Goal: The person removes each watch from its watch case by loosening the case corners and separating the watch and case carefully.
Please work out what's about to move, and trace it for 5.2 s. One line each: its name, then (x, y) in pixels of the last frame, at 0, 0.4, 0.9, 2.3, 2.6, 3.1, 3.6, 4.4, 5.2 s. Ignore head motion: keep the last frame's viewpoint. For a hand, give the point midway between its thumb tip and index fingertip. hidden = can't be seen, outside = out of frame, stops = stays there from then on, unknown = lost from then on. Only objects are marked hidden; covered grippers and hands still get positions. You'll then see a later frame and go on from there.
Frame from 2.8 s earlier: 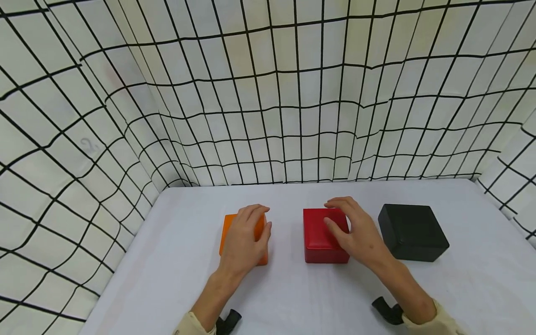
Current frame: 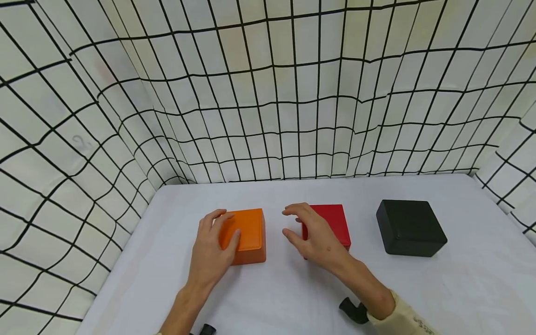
left hand: (227, 224) (224, 226) (222, 228) (223, 237) stops
right hand: (273, 223) (268, 224) (262, 226) (241, 238) (239, 238) (238, 237) (239, 235) (239, 236) (239, 229)

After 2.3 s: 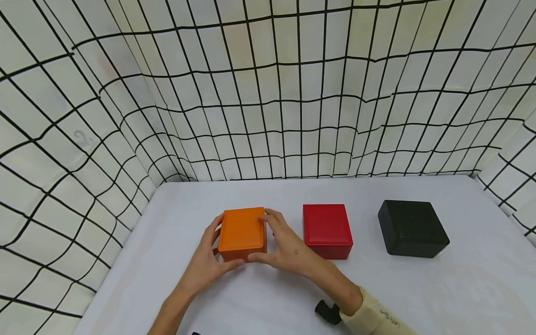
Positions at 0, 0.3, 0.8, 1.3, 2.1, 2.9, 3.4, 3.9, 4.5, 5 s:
right hand: (243, 236) (241, 237) (240, 235) (240, 234) (240, 234) (240, 228) (239, 223) (239, 219) (239, 215) (239, 211)

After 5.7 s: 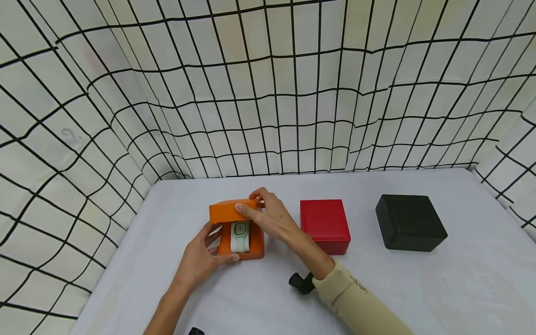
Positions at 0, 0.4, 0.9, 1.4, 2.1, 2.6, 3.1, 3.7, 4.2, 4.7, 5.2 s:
right hand: (234, 203) (234, 200) (233, 199) (233, 197) (233, 198) (233, 203) (233, 200) (237, 190) (244, 191) (245, 215) (236, 227)

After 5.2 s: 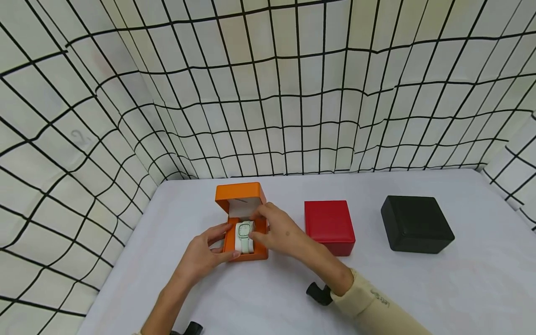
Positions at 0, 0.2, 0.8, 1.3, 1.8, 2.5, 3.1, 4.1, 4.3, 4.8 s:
left hand: (227, 236) (227, 237) (227, 236) (227, 238) (227, 238) (227, 238) (227, 238) (221, 224) (224, 222) (227, 224)

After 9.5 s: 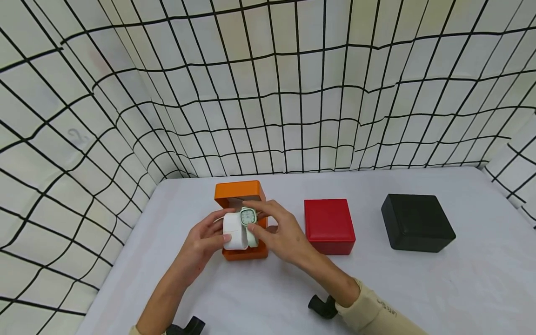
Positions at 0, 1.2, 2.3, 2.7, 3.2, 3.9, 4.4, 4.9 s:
mint green wristwatch: (248, 218) (252, 230) (250, 245) (249, 256) (249, 267) (249, 277) stops
right hand: (236, 215) (240, 226) (238, 243) (238, 253) (239, 265) (239, 276) stops

